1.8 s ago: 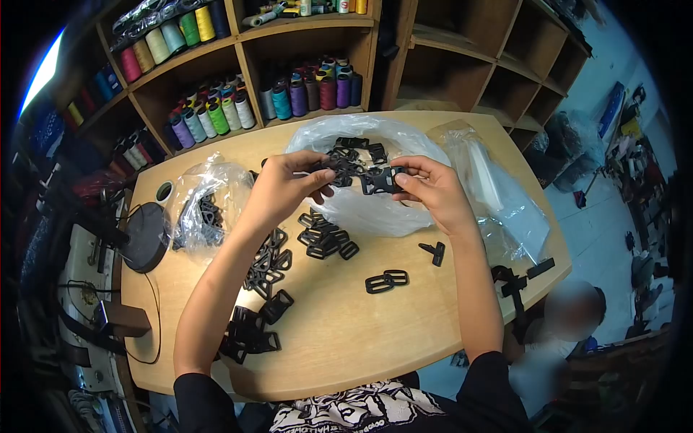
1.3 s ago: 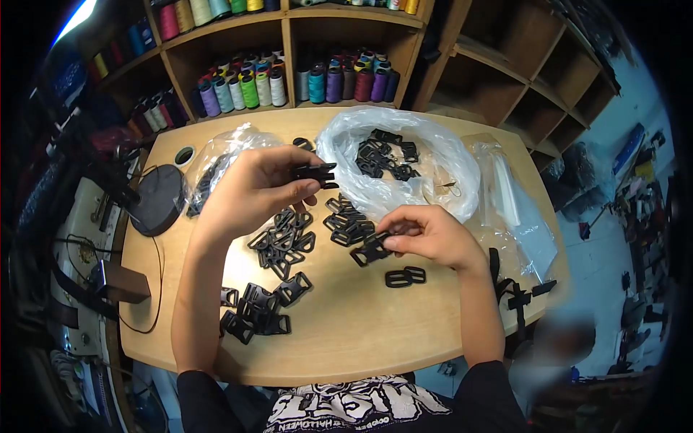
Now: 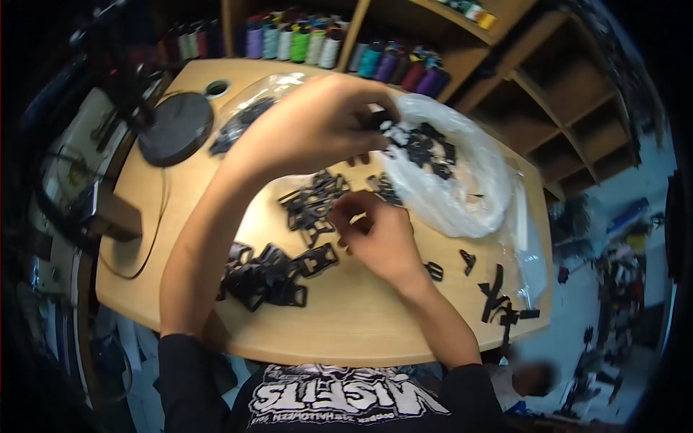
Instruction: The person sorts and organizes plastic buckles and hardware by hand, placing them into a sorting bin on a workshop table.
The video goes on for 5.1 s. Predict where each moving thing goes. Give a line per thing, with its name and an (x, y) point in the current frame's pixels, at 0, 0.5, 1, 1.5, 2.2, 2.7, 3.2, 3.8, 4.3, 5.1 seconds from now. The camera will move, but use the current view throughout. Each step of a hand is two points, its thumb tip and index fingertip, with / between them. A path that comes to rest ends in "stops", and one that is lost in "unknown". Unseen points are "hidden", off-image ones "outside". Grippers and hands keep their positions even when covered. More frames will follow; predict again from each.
black pronged buckle half: (378, 121) (394, 133) (384, 124) (372, 119) (373, 118) (370, 114) (374, 115) (381, 126) (387, 128) (373, 113)
black triangle ring: hidden (428, 159) (396, 183) (347, 196) (333, 195) (332, 191) hidden hidden hidden hidden
bunch of black triangle rings: hidden hidden hidden hidden hidden hidden hidden (423, 153) (418, 153) (352, 190)
left hand: (382, 143)/(392, 123) (381, 141)/(392, 126) (376, 132)/(387, 119) (366, 126)/(377, 108) (368, 124)/(380, 106) (365, 122)/(375, 105) (371, 123)/(382, 105) (372, 134)/(377, 119) (382, 137)/(382, 121) (373, 124)/(372, 103)
right hand: (335, 218)/(341, 211) (427, 166)/(435, 153) (397, 195)/(393, 162) (346, 206)/(346, 175) (334, 200)/(339, 189) (339, 188)/(341, 190) (450, 245)/(447, 242) (460, 185)/(459, 175) (421, 160)/(428, 150) (366, 186)/(362, 174)

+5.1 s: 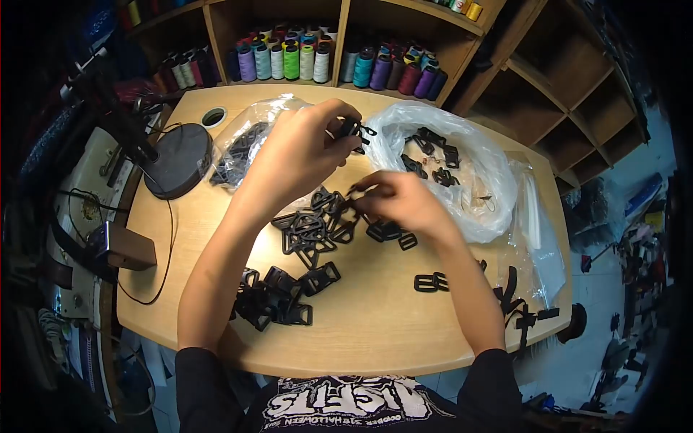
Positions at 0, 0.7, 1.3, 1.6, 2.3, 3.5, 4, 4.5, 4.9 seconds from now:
black pronged buckle half: (353, 132) (352, 130) (347, 126) (354, 132) (358, 138) (264, 85) (265, 86) (288, 91) (382, 200)
bunch of black triangle rings: (346, 209) (323, 214) (332, 213) (332, 213) (332, 213) (332, 213) (332, 213) (332, 213) hidden
black side-release buckle: hidden (305, 224) (288, 303) (285, 303) (293, 344) stops
black tri-glide slider: hidden hidden hidden hidden hidden (424, 179) (488, 164) (432, 283) (438, 310)
left hand: (354, 143)/(351, 121) (354, 142)/(354, 118) (347, 136)/(348, 111) (356, 146)/(357, 121) (352, 149)/(357, 131) (260, 89)/(262, 68) (265, 89)/(266, 69) (284, 96)/(286, 75) (378, 206)/(394, 190)
right hand: (358, 204)/(356, 192) (331, 218)/(313, 204) (280, 307)/(278, 294) (283, 314)/(284, 273) (441, 180)/(452, 179) (427, 192)/(427, 180) (491, 174)/(493, 161) (447, 280)/(443, 269) (466, 155)/(467, 147)

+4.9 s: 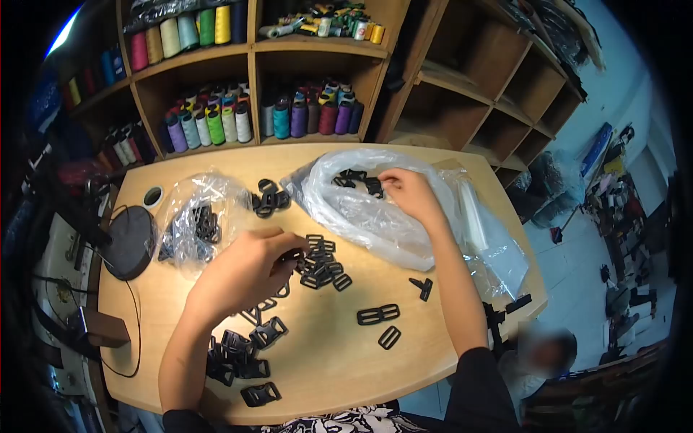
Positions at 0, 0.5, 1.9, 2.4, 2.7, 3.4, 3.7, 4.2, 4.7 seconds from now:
black pronged buckle half: (290, 258) (264, 233) (204, 205) (193, 199) (193, 200) (190, 200) (188, 194) stops
black side-release buckle: (374, 186) (379, 181) (247, 370) (251, 369) (251, 369) (251, 369) (251, 369) hidden hidden
black side-release buckle: hidden hidden hidden hidden hidden (363, 173) (339, 204) (221, 361) (219, 363)
left hand: (288, 264)/(299, 246) (265, 248)/(277, 225) (208, 212)/(210, 185) (198, 208)/(196, 180) (195, 209)/(202, 182) (190, 210)/(205, 183) (184, 202)/(196, 179) (183, 202)/(189, 178) (185, 203)/(187, 175)
right hand: (382, 185)/(383, 176) (376, 192)/(382, 180) (250, 368)/(241, 356) (249, 311)/(240, 290) (374, 192)/(373, 187) (361, 178)/(365, 172) (338, 195)/(328, 193) (233, 367)/(227, 353) (233, 309)/(211, 293)

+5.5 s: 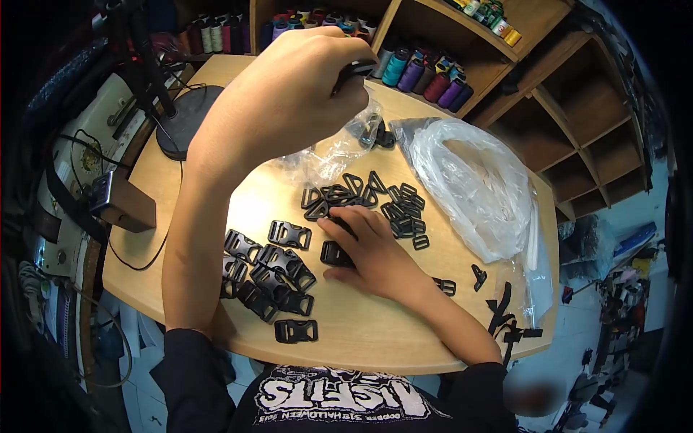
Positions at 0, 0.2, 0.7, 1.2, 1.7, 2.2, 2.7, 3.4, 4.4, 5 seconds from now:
black pronged buckle half: (355, 71) (356, 70) (354, 71) (393, 128) (390, 120) (383, 114) (411, 144) (405, 151) (342, 60) (333, 51)
black side-release buckle: (338, 253) (346, 249) (319, 266) stops
black side-release buckle: hidden hidden hidden hidden (455, 158) (470, 161) (496, 169) (508, 164) (285, 289) (294, 284)
left hand: (357, 78)/(376, 58) (355, 78)/(372, 57) (350, 79)/(371, 58) (383, 138)/(410, 121) (381, 134)/(404, 115) (375, 128)/(395, 108) (403, 154)/(431, 136) (408, 161)/(417, 163) (377, 76)/(411, 15) (358, 65)/(395, 7)
right hand: (333, 271)/(325, 222) (348, 271)/(347, 229) (333, 301)/(327, 290) (476, 170)/(475, 161) (441, 164)/(437, 145) (470, 162)/(468, 153) (494, 167)/(494, 153) (505, 163)/(496, 150) (309, 301)/(299, 255) (463, 156)/(462, 147)

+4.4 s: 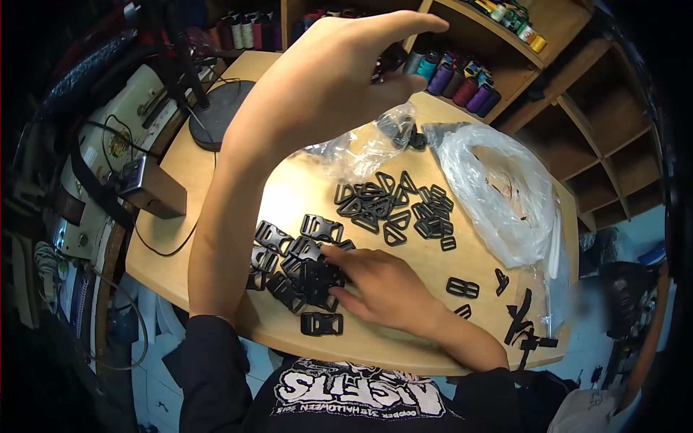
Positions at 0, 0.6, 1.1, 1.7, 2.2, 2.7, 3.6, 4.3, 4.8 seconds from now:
black triangle ring: hidden hidden (475, 158) (505, 158) (392, 194) hidden hidden hidden hidden
left hand: (420, 79)/(451, 23) (400, 67)/(435, 14) (400, 78)/(425, 26) (405, 78)/(430, 29) (412, 86)/(439, 41) (407, 81)/(429, 35) (397, 84)/(421, 41) (399, 88)/(419, 44) (401, 85)/(423, 40)
right hand: (338, 294)/(331, 248) (491, 160)/(490, 152) (472, 160)/(476, 149) (506, 154)/(505, 146) (402, 197)/(400, 185) (414, 232)/(432, 184) (484, 144)/(485, 136) (464, 143)/(469, 132) (481, 148)/(486, 136)

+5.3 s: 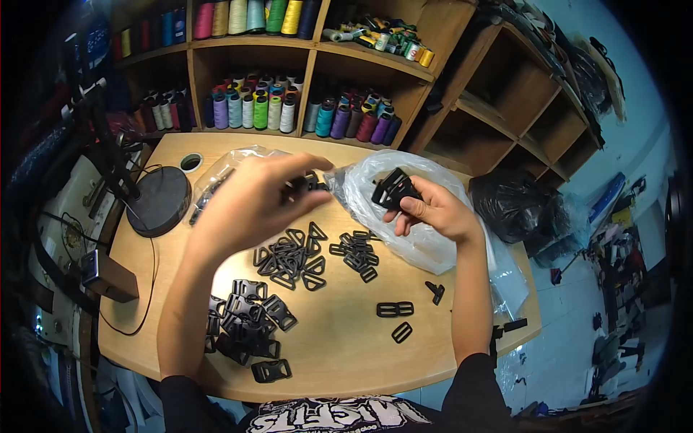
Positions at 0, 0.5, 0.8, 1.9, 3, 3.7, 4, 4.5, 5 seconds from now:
black pronged buckle half: (306, 184) (285, 175) (229, 144) (218, 136) (332, 220) (358, 327) stops
large black side-release buckles: (395, 189) (336, 201) (280, 299) (231, 315) hidden hidden hidden hidden hidden
black tri-glide slider: hidden hidden hidden hidden hidden (409, 195) (375, 221) (313, 241) (361, 247)
left hand: (328, 201)/(327, 169) (318, 180)/(305, 178) (265, 143)/(261, 137) (241, 134)/(244, 118) (332, 222)/(330, 217) (371, 303)/(371, 285) (370, 215)/(356, 230) (306, 242)/(298, 242) (359, 251)/(356, 245)
right hand: (402, 200)/(390, 197) (354, 205)/(328, 199) (287, 307)/(277, 290) (272, 283)/(271, 270) (360, 180)/(362, 169) (417, 197)/(412, 202) (384, 234)/(382, 218) (375, 222)/(371, 212) (409, 212)/(406, 206)

